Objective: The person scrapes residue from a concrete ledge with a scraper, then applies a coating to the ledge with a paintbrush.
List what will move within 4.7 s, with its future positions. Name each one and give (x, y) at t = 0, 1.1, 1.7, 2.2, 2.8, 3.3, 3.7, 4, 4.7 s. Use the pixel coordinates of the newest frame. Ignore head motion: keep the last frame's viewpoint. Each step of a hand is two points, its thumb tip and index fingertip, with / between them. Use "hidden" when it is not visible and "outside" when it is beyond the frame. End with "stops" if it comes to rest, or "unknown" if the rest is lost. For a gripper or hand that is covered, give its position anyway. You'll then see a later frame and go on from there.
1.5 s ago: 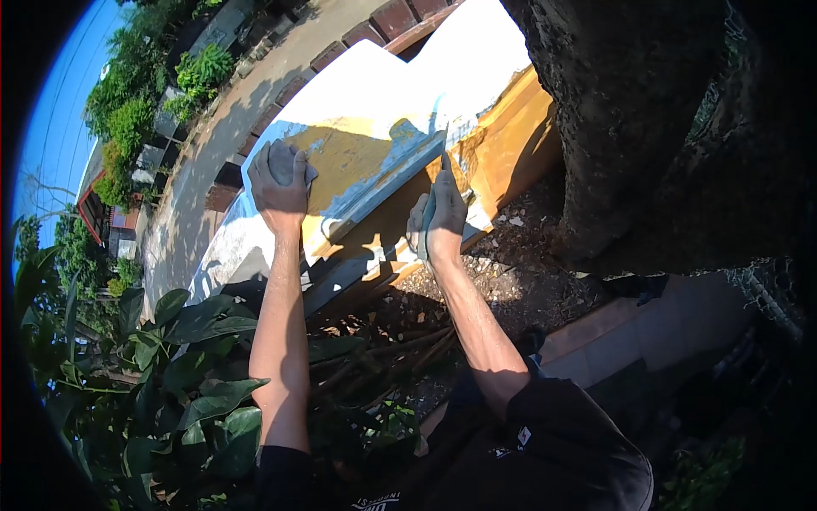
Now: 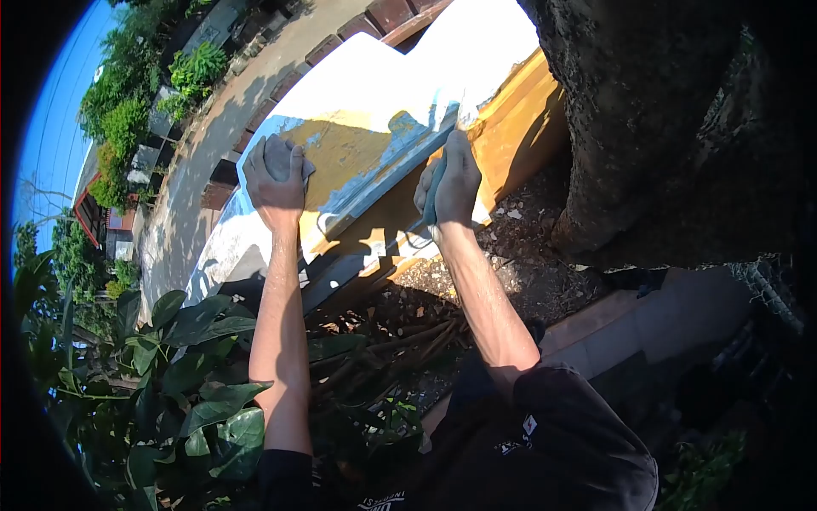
metal scraper with teal handle: (444, 156) (441, 165) (420, 150) (355, 139) (421, 221) (427, 157) (412, 167) (394, 171) (392, 182)
right hand: (459, 137)/(437, 148) (442, 180)/(438, 162) (422, 166)/(420, 152) (373, 163)/(366, 146) (424, 232)/(418, 212) (434, 175)/(425, 157) (414, 185)/(408, 165) (395, 190)/(391, 169) (393, 201)/(391, 178)

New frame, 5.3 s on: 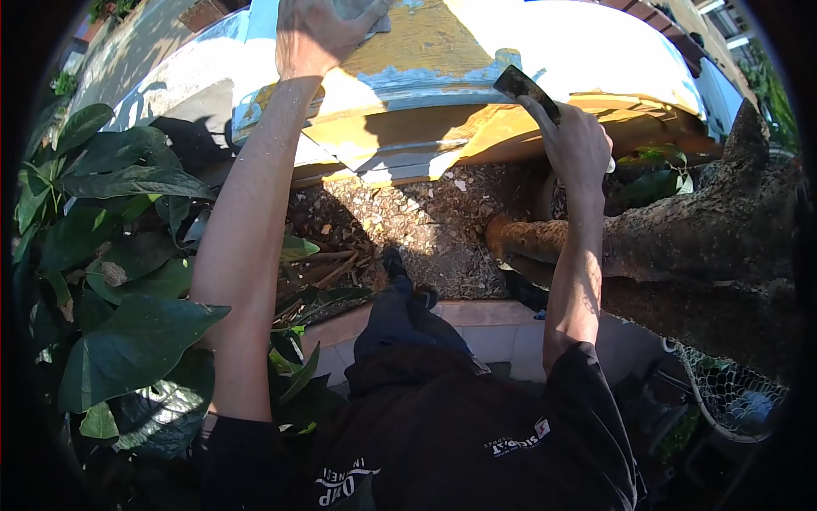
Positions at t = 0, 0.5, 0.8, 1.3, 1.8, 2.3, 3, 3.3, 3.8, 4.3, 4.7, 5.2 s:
metal scraper with teal handle: (546, 105) (548, 103) (547, 103) (506, 96) (550, 110) (543, 107) (545, 112) (546, 112) (536, 108) (525, 109) stops
right hand: (524, 103)/(551, 118) (519, 104)/(554, 124) (516, 102)/(553, 121) (475, 99)/(512, 112) (520, 104)/(558, 122) (513, 110)/(552, 128) (521, 111)/(546, 112) (528, 112)/(555, 119) (506, 104)/(538, 120) (496, 111)/(538, 132) (497, 106)/(534, 128) (503, 111)/(542, 129)

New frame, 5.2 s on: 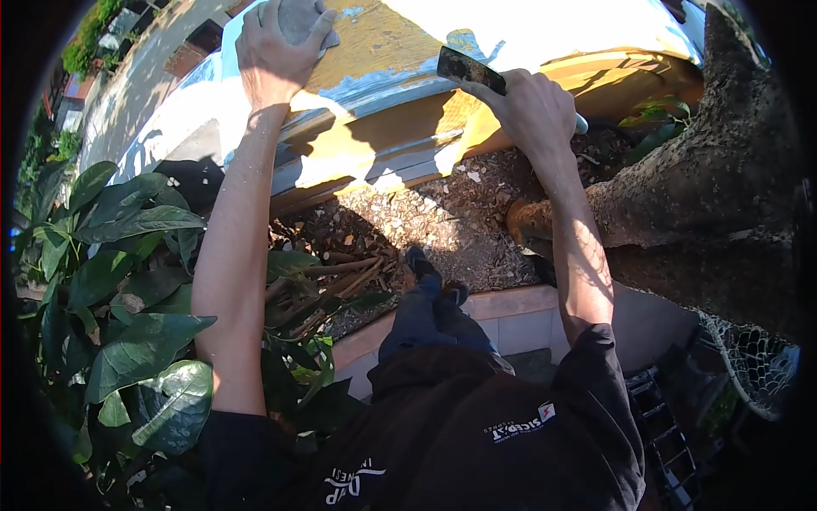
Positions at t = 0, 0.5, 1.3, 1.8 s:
metal scraper with teal handle: (494, 82) (489, 78) (444, 85) (428, 78)
left hand: (337, 18)/outside (335, 15)/outside (319, 19)/outside (316, 24)/outside
right hand: (466, 93)/(514, 102) (459, 89)/(504, 101) (418, 98)/(465, 103) (413, 98)/(449, 97)

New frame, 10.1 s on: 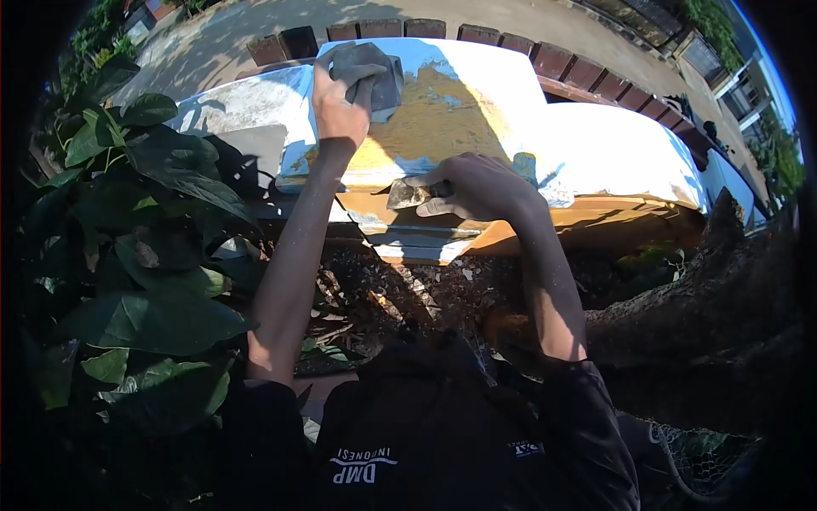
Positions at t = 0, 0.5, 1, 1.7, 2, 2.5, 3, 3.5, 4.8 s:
metal scraper with teal handle: (435, 190) (455, 177) (464, 205) (452, 194) (440, 189) (476, 190) (454, 188) (378, 180) (408, 205)
gray piece of sandpaper: (368, 74) (370, 244) (351, 240) (350, 234) (338, 233) (371, 220) (354, 214) (295, 237) (307, 230)
left hand: (370, 76)/(379, 66) (362, 230)/(381, 215) (432, 217)/(428, 207) (420, 209)/(418, 198) (411, 209)/(411, 201) (438, 210)/(439, 210) (416, 210)/(421, 201) (350, 209)/(349, 195) (377, 213)/(385, 196)
right hand: (443, 204)/(431, 184) (461, 198)/(453, 174) (465, 225)/(465, 193) (538, 161)/(524, 176) (544, 158)/(499, 183) (565, 163)/(537, 182) (538, 143)/(508, 171) (454, 128)/(420, 160) (465, 215)/(464, 210)

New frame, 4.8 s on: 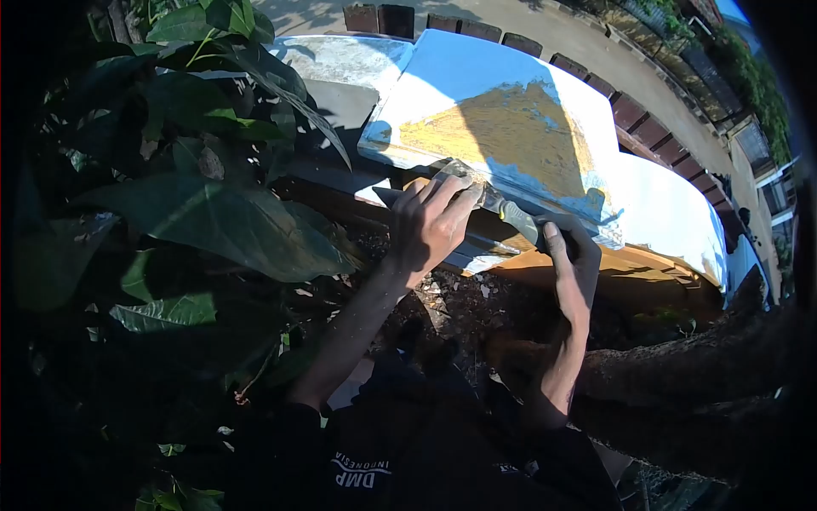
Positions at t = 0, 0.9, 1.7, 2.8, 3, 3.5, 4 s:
metal scraper with teal handle: (498, 204) (535, 208) (503, 209) (510, 151) (509, 189) (513, 114) (510, 173)
gray piece of sandpaper: (391, 198) (374, 122) (415, 199) (417, 123) (420, 163) (427, 99) (416, 161)
left hand: (464, 203)/(479, 189) (405, 102)/(385, 105) (473, 210)/(488, 184) (481, 152)/(483, 148) (487, 181)/(495, 172) (491, 115)/(498, 105) (492, 157)/(499, 150)
right hand: (548, 229)/(543, 225) (535, 212)/(535, 196) (496, 235)/(505, 204) (494, 183)/(503, 175) (498, 212)/(504, 198) (511, 151)/(517, 146) (506, 178)/(514, 159)

